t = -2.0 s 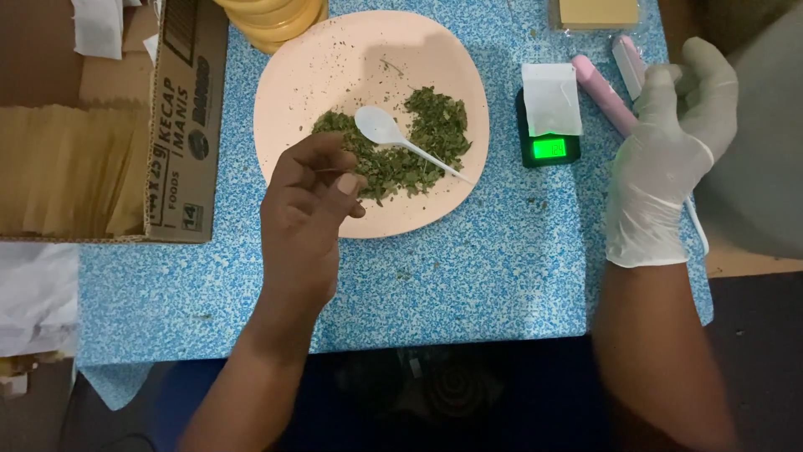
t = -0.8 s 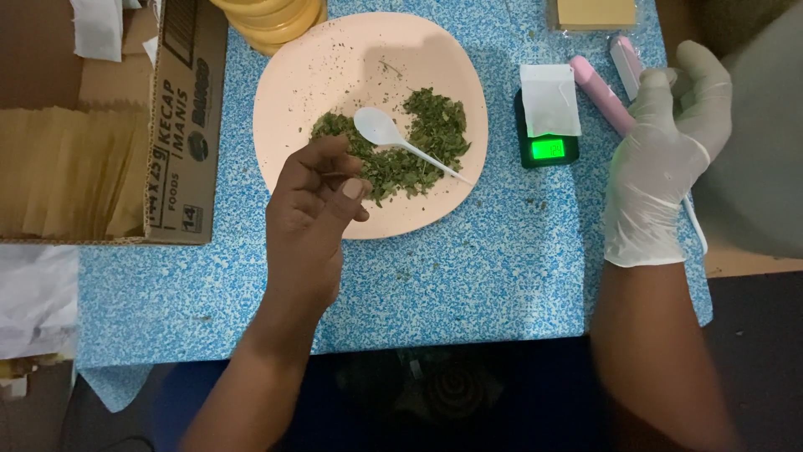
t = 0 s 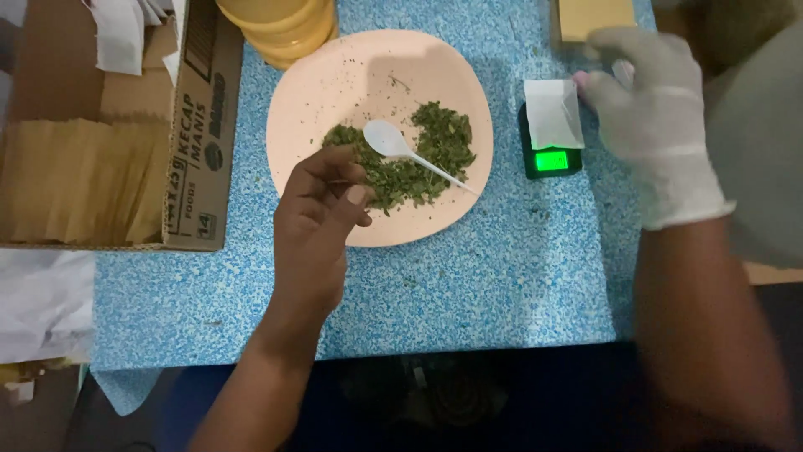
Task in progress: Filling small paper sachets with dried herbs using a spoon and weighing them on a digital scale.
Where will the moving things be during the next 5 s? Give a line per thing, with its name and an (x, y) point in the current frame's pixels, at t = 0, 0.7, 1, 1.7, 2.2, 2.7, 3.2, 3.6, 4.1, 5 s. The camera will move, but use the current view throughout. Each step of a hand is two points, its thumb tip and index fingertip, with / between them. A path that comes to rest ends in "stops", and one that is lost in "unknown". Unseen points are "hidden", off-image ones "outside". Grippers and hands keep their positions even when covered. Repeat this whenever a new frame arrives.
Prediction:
white paper sachet: (553, 114) (554, 114) (523, 143) (378, 191) (367, 184) (363, 184) (364, 183) (364, 180) (366, 181) (428, 204)
left hand: (360, 192)/(349, 155) (361, 189)/(350, 152) (395, 207)/(391, 170) (396, 214)/(398, 180) (386, 204)/(387, 171) (384, 209)/(382, 169) (384, 207)/(379, 166) (383, 203)/(379, 170) (387, 204)/(383, 173) (442, 231)/(440, 201)
right hand: (585, 75)/(592, 43) (577, 83)/(542, 54) (545, 84)/(517, 49) (583, 99)/(574, 66) (571, 134)/(570, 95) (571, 128)/(572, 92) (574, 130)/(574, 92) (627, 123)/(621, 95) (602, 131)/(584, 88) (456, 201)/(452, 185)

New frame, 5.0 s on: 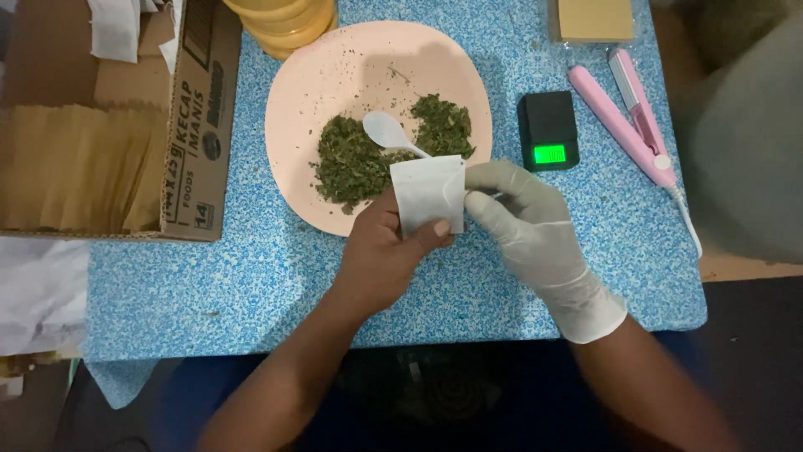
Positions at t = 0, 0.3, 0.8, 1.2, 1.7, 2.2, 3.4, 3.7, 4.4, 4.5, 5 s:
white paper sachet: (429, 193) (449, 189) (563, 94) (558, 99) (556, 105) stops
left hand: (443, 220)/(442, 191) (456, 232)/(445, 185) (438, 221)/(424, 164) (438, 221)/(425, 166) (418, 210)/(409, 157) (397, 197)/(387, 148) (402, 198)/(390, 152) stops
right hand: (458, 190)/(454, 174) (469, 186)/(469, 186) (586, 95)/(581, 100) (580, 97)/(580, 96) (638, 75)/(621, 71) (674, 88)/(659, 77) (671, 89)/(649, 85) (668, 89)/(658, 75) stops

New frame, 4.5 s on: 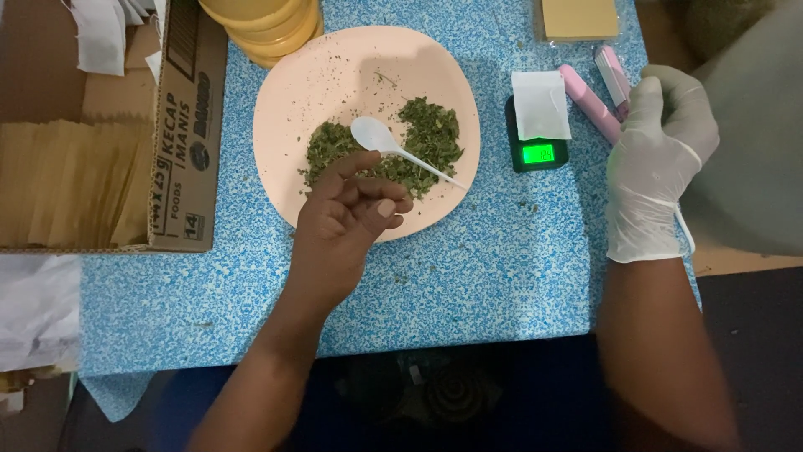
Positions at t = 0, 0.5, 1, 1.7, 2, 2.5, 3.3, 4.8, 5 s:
white paper sachet: (541, 105) (541, 105) (541, 105) (536, 102) (547, 99) (500, 112) (241, 149) (241, 158) (243, 157)
white plastic spoon: (399, 152) (399, 152) (399, 152) (399, 152) (399, 152) (399, 152) (392, 149) (460, 72) (465, 80)
left hand: (387, 204)/(376, 156) (389, 205)/(378, 159) (387, 204)/(379, 158) (385, 205)/(374, 158) (379, 204)/(371, 157) (337, 183)/(324, 138) (216, 148)/(223, 139) (224, 169)/(218, 153) (224, 167)/(217, 147)
right hand: (650, 85)/(638, 73) (649, 85)/(638, 72) (634, 86)/(616, 79) (537, 109)/(566, 81) (545, 112)/(578, 75) (502, 130)/(514, 77) (395, 169)/(399, 149) (507, 76)/(470, 60) (514, 89)/(473, 67)

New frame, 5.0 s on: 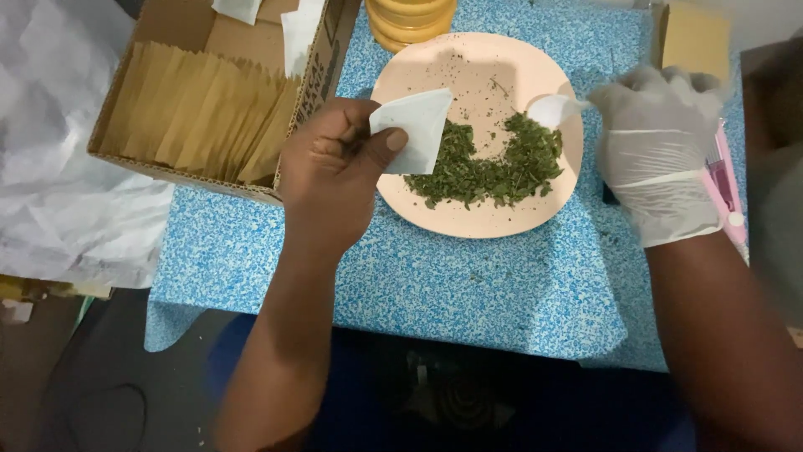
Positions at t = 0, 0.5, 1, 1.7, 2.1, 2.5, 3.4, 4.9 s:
white paper sachet: (414, 129) (410, 129) (416, 129) (411, 130) (411, 129) (413, 130) (421, 133) (467, 179)
white plastic spoon: (573, 105) (567, 109) (542, 132) (542, 117) (534, 125) (559, 133) (549, 143) (550, 130)
left hand: (399, 135)/(392, 115) (396, 136)/(389, 114) (399, 134)/(395, 119) (396, 136)/(392, 109) (396, 135)/(392, 115) (396, 136)/(394, 113) (400, 140)/(403, 120) (446, 168)/(446, 186)
right hand: (627, 125)/(592, 96) (619, 124)/(586, 93) (559, 120)/(554, 119) (562, 107)/(553, 106) (554, 114)/(540, 111) (603, 127)/(572, 126) (574, 133)/(557, 129) (591, 114)/(573, 111)

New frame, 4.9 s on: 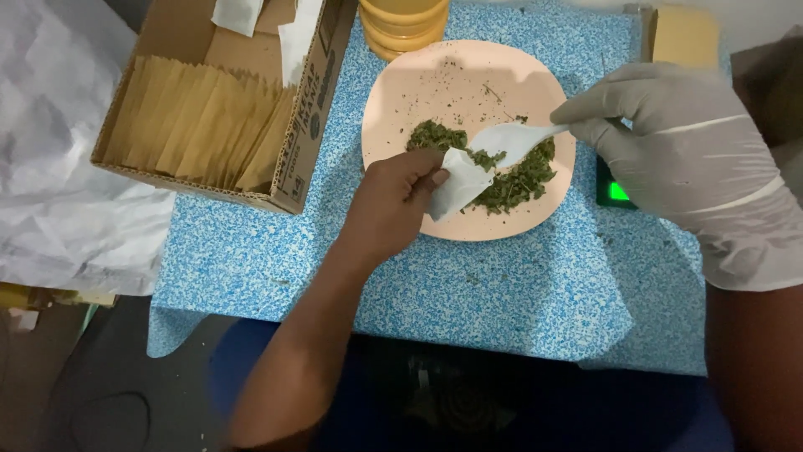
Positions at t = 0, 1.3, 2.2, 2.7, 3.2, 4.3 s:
white paper sachet: (459, 182) (447, 155) (470, 171) (496, 182) (484, 164) (483, 163)
white plastic spoon: (540, 133) (527, 142) (516, 157) stops
left hand: (438, 172)/(439, 189) (427, 155)/(432, 157) (464, 166)/(463, 155) (501, 208)/(497, 180) (497, 198)/(477, 149) (495, 196)/(479, 158)
right hand: (578, 117)/(561, 114) (555, 142)/(541, 141) (479, 196)/(495, 159) (556, 193)/(561, 178) (682, 189)/(668, 155) (675, 215)/(653, 151)

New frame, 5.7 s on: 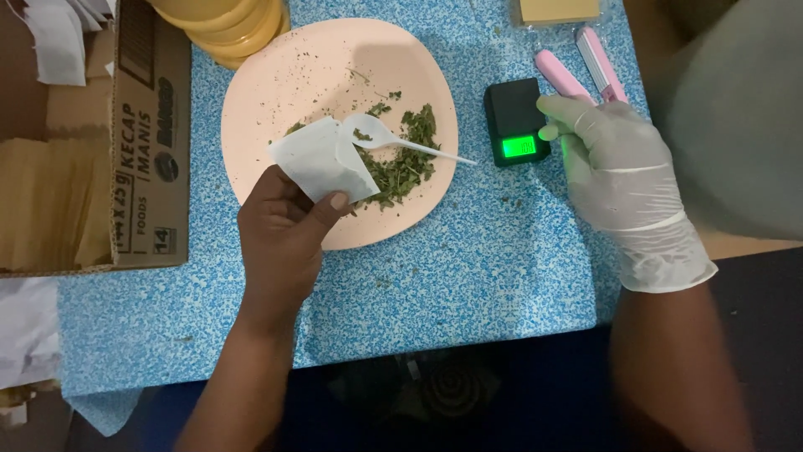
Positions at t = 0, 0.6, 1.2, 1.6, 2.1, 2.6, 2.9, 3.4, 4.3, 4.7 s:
white paper sachet: (325, 162) (325, 163) (336, 165) (372, 185) (408, 166) (540, 65) (522, 83) (516, 95) stops
left hand: (346, 196)/(325, 157) (345, 196)/(324, 157) (356, 204)/(331, 155) (388, 222)/(372, 175) (400, 226)/(386, 185) (354, 204)/(341, 169) (354, 203)/(340, 168) (355, 205)/(341, 168) (347, 200)/(333, 167) (348, 201)/(335, 169)
right hand: (573, 131)/(546, 100) (571, 136)/(541, 104) (517, 153)/(503, 125) (420, 209)/(416, 178) (443, 184)/(447, 149) (565, 92)/(591, 48) (556, 98)/(573, 55) (556, 97)/(568, 63) (603, 74)/(617, 42) (615, 70)/(625, 42)

